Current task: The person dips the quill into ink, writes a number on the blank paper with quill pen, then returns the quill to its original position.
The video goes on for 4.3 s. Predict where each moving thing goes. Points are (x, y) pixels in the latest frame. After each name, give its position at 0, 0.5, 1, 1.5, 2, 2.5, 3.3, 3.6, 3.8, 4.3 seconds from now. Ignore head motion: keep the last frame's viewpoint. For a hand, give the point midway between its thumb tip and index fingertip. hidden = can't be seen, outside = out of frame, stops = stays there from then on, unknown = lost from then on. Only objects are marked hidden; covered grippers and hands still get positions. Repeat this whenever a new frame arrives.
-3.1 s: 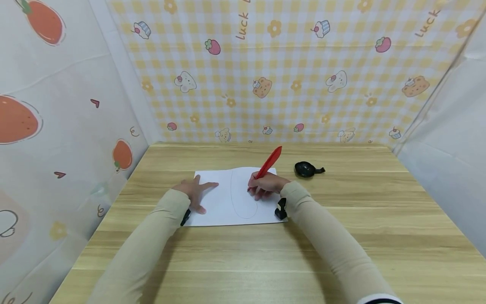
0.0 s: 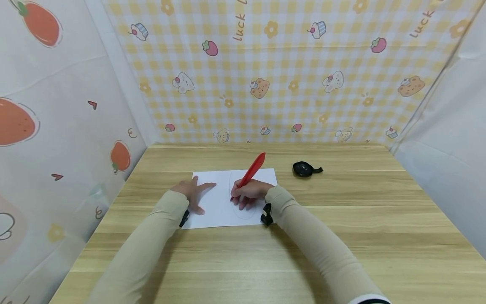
red feather quill pen: (253, 170) (260, 169) (271, 166) (283, 164) (300, 164) (312, 164) (324, 170) (321, 181) (319, 193) (321, 194)
right hand: (229, 197) (234, 191) (245, 185) (257, 179) (273, 172) (288, 167) (313, 163) (317, 167) stops

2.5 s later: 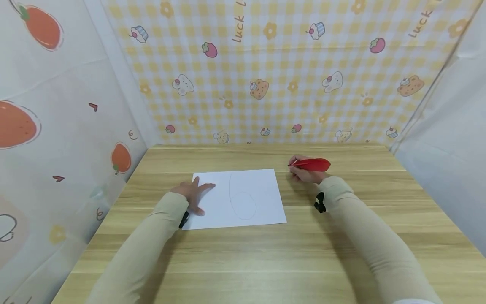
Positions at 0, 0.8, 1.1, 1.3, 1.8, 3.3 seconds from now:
red feather quill pen: (312, 165) (324, 170) (321, 181) (320, 193) stops
right hand: (287, 167) (313, 163) (317, 167) stops

